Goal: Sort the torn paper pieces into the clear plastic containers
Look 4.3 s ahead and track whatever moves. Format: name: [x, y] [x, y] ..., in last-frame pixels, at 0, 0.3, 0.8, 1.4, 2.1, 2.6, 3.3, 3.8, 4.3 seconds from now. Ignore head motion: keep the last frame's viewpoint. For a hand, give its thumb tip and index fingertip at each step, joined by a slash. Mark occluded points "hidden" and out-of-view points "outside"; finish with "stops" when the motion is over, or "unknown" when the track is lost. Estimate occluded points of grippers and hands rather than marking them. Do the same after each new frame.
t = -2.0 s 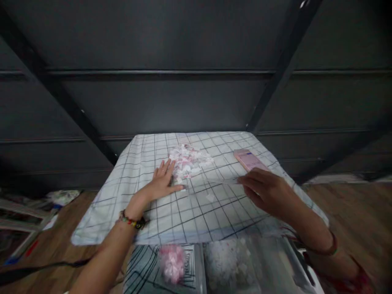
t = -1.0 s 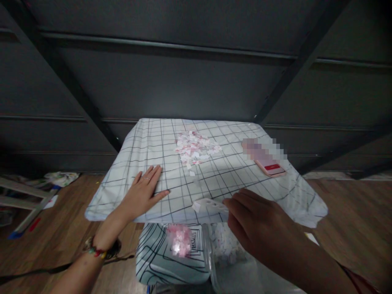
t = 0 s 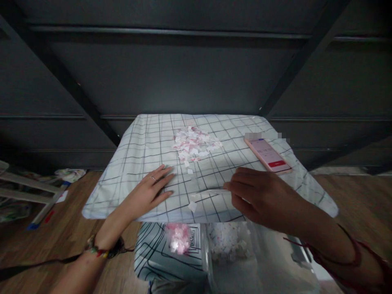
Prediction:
white slotted plastic divider: [209, 194] [210, 193] [209, 188] [212, 204] [206, 178] [214, 176] [208, 169] [234, 176] [235, 182]
white paper scrap: [192, 207] [192, 207] [192, 207] [193, 208] [183, 227] stops
left hand: [170, 192]/[175, 177] [172, 193]/[177, 177] [172, 192]/[175, 177] [172, 192]/[175, 178] [169, 189]/[170, 175] [169, 189]/[169, 175] [168, 187]/[169, 174] [177, 240]/[185, 229] [181, 234]/[186, 229]
right hand: [234, 192]/[232, 202] [234, 189]/[231, 198] [236, 197]/[231, 207] [242, 207]/[238, 218] [230, 186]/[226, 194] [231, 175]/[229, 182] [225, 170]/[223, 176] [234, 191]/[228, 189] [224, 214]/[218, 214]

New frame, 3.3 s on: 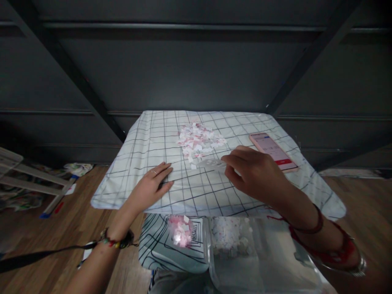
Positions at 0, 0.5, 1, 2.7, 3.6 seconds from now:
white slotted plastic divider: [212, 164] [237, 172] [239, 179] stops
left hand: [173, 181]/[174, 168] [180, 233]/[187, 222] [183, 227]/[189, 223] [171, 228]/[175, 226] [173, 226]/[180, 223]
right hand: [229, 164]/[227, 170] [238, 187]/[232, 185] [228, 208]/[221, 208] [186, 226]/[185, 229] unknown

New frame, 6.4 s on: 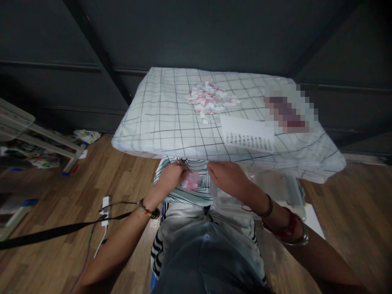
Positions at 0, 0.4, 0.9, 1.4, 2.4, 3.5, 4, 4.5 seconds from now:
white slotted plastic divider: [247, 134] [247, 134] [247, 134] [247, 134] [245, 132] [247, 107] [239, 111] [245, 118]
left hand: [186, 174]/[187, 176] [187, 172]/[188, 175] [190, 171]/[191, 172] [193, 164]/[195, 168] [199, 108]/[200, 109] [197, 124]/[195, 100] stops
right hand: [211, 170]/[210, 173] [208, 169]/[207, 172] [208, 168]/[207, 172] [210, 161]/[211, 165] [239, 137]/[236, 124] [285, 102]/[267, 106] [279, 109]/[257, 112] [292, 110]/[271, 116]

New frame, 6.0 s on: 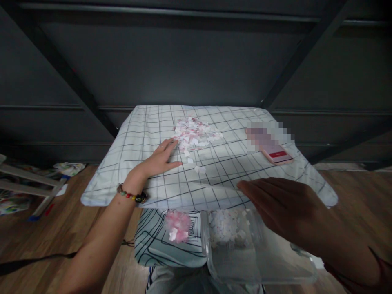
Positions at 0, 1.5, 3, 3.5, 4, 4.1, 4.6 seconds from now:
white slotted plastic divider: [222, 191] [200, 214] [234, 171] [250, 188] [255, 199] [262, 198] [226, 142]
white paper scrap: [202, 171] [202, 171] [213, 178] [219, 198] hidden hidden hidden
left hand: [182, 164]/[178, 142] [181, 164]/[179, 143] [181, 164]/[179, 143] [190, 186]/[202, 152] [190, 187]/[202, 153] [190, 187]/[201, 152] [189, 166]/[184, 139]
right hand: [261, 195]/[240, 193] [243, 206]/[225, 210] [269, 163]/[254, 165] [297, 177]/[280, 179] [300, 191]/[280, 195] [307, 190]/[285, 194] [247, 134]/[233, 133]

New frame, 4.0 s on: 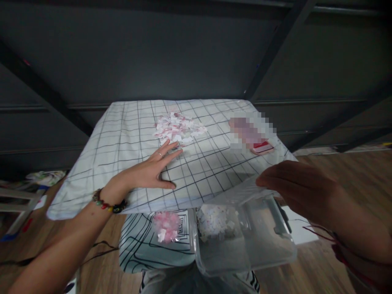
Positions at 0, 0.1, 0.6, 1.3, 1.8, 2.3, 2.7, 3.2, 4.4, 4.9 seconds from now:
white slotted plastic divider: [234, 194] [240, 192] [205, 136] [202, 132] [197, 137] [202, 140] [209, 161] [167, 207] [199, 156] [207, 160]
white paper scrap: hidden hidden [172, 160] [172, 160] [172, 160] [172, 160] [172, 160] [172, 160] [180, 166] [188, 174]
left hand: [173, 187]/[183, 150] [173, 187]/[182, 149] [170, 165]/[164, 137] [159, 152]/[150, 128] [164, 165]/[158, 134] [165, 172]/[160, 136] [160, 181]/[156, 142] [142, 201]/[138, 159] unknown
right hand: [275, 181]/[257, 187] [280, 179]/[261, 186] [226, 127]/[212, 127] [225, 123]/[211, 127] [220, 128]/[209, 135] [228, 130]/[217, 135] [240, 163]/[224, 158] [203, 209]/[186, 207] [231, 150]/[217, 151] [239, 153]/[224, 155]

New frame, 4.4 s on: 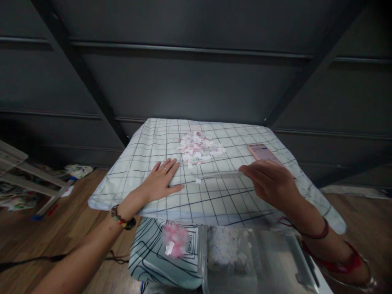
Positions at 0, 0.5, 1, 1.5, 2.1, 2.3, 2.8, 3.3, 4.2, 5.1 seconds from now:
white slotted plastic divider: [220, 174] [227, 179] [240, 196] [256, 205] [208, 151] [210, 152] [216, 151] [224, 152] [218, 154] [213, 161]
white paper scrap: [198, 180] [206, 189] [219, 210] hidden hidden hidden hidden hidden hidden hidden
right hand: [252, 173]/[238, 173] [259, 177]/[244, 177] [281, 190]/[263, 193] [300, 194]/[281, 199] [229, 144]/[214, 142] [228, 144]/[214, 143] [238, 144]/[224, 141] [241, 145]/[233, 145] [235, 148]/[227, 145] [232, 154]/[221, 150]

